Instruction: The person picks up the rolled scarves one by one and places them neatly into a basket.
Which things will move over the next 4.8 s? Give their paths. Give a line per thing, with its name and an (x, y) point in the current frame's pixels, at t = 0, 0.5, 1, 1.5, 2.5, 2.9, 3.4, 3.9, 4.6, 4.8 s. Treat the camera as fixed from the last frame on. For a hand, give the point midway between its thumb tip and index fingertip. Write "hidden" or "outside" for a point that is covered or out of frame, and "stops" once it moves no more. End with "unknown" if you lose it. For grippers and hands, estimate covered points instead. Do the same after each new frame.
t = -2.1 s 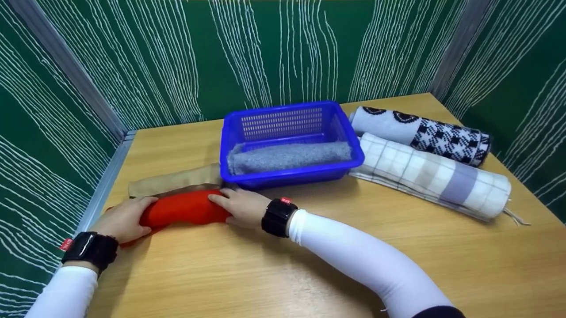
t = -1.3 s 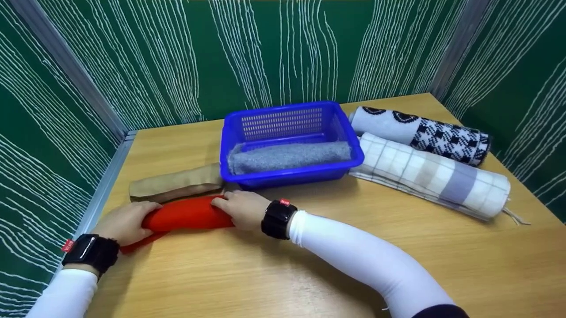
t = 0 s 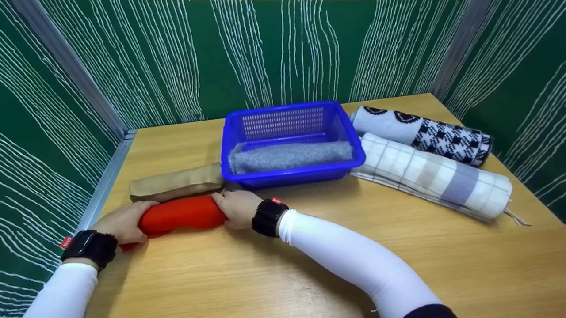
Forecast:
red rolled scarf: (181, 215) (182, 218) (182, 218) (181, 217) (180, 209) (181, 206) (183, 201) (187, 197) (195, 191) (196, 191)
left hand: (165, 222) (163, 224) (164, 224) (162, 222) (160, 210) (160, 206) (163, 202) (166, 199) (172, 193) (173, 194)
right hand: (231, 207) (237, 213) (238, 214) (236, 213) (237, 207) (235, 205) (243, 200) (246, 196) (252, 189) (252, 189)

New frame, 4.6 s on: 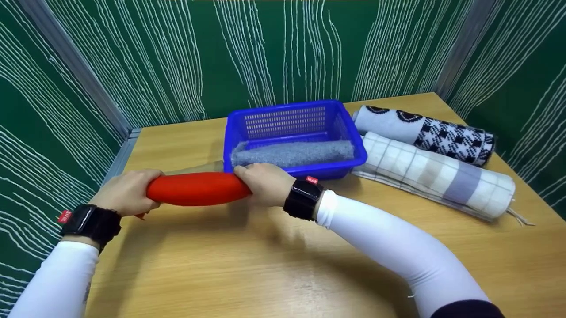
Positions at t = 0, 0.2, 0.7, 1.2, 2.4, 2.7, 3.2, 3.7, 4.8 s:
red rolled scarf: (197, 189) (198, 189) (200, 185) (205, 180) (219, 171) (222, 169) (228, 166) (233, 162) (243, 157)
left hand: (175, 191) (176, 191) (181, 189) (182, 185) (191, 178) (193, 177) (199, 174) (203, 172) (212, 165)
right hand: (254, 188) (254, 187) (256, 183) (259, 177) (278, 165) (280, 162) (286, 159) (290, 155) (296, 150)

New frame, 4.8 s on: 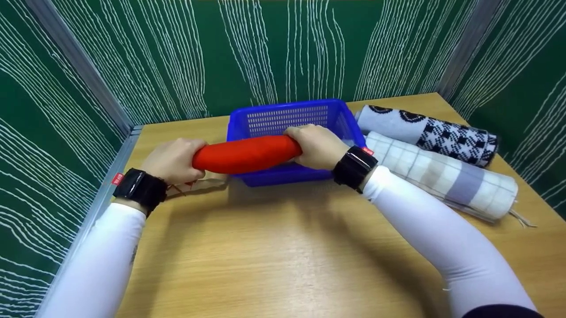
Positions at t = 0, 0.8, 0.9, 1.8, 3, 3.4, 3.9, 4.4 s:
red rolled scarf: (246, 155) (254, 149) (255, 149) (263, 144) (279, 134) (284, 131) (290, 128) (294, 127)
left hand: (215, 163) (224, 157) (225, 156) (234, 152) (247, 141) (254, 138) (259, 135) (263, 133)
right hand: (299, 149) (307, 142) (308, 141) (318, 136) (335, 128) (342, 125) (347, 120) (351, 119)

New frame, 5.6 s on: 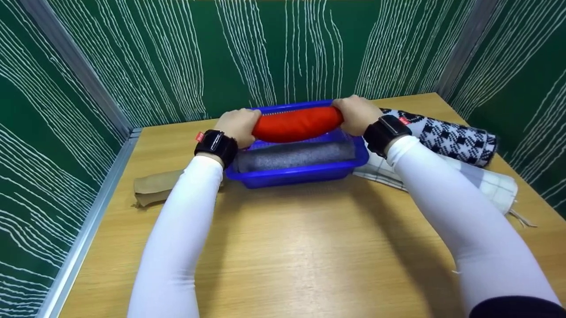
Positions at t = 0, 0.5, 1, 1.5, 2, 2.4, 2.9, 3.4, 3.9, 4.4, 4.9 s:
red rolled scarf: (297, 125) (297, 126) (296, 131) (296, 134) stops
left hand: (267, 129) (268, 130) (269, 135) (271, 138) (270, 138) (266, 136) (268, 140) (266, 138) (268, 133) (270, 133) (272, 143)
right hand: (351, 118) (350, 119) (348, 124) (347, 128) (346, 129) (346, 129) (345, 131) (343, 128) (344, 127) (343, 128) (341, 135)

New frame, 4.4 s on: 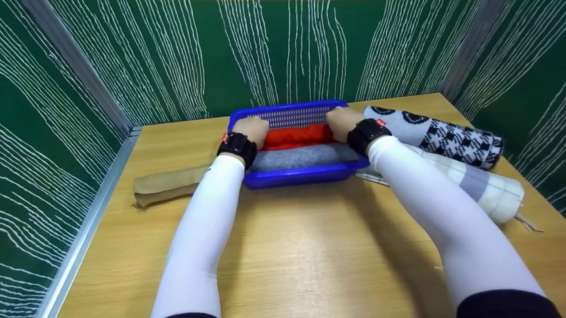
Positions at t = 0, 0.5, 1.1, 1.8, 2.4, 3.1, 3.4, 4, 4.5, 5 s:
left hand: (272, 134) (274, 144) (274, 144) (271, 131) (265, 126) (253, 136) (245, 139) (230, 148) (217, 154) (203, 162)
right hand: (346, 129) (344, 135) (343, 133) (330, 122) (320, 122) (308, 130) (303, 135) (289, 144) (280, 151) (270, 159)

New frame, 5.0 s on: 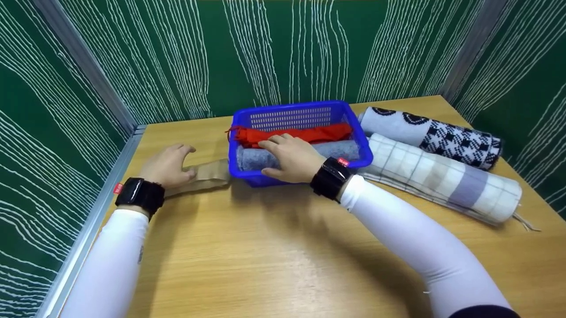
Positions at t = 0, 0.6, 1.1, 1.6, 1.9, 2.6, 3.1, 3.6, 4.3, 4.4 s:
tan rolled scarf: (187, 178) (187, 178) (187, 178) (187, 178) (188, 179) (188, 179) (188, 183) (186, 189) (184, 197) (184, 198)
left hand: (206, 159) (193, 169) (182, 176) (176, 177) (176, 176) (180, 179) (179, 183) (177, 189) (175, 196) (176, 196)
right hand: (272, 156) (261, 164) (255, 169) (247, 175) (242, 178) (234, 188) (227, 193) (222, 198) (211, 204) (213, 204)

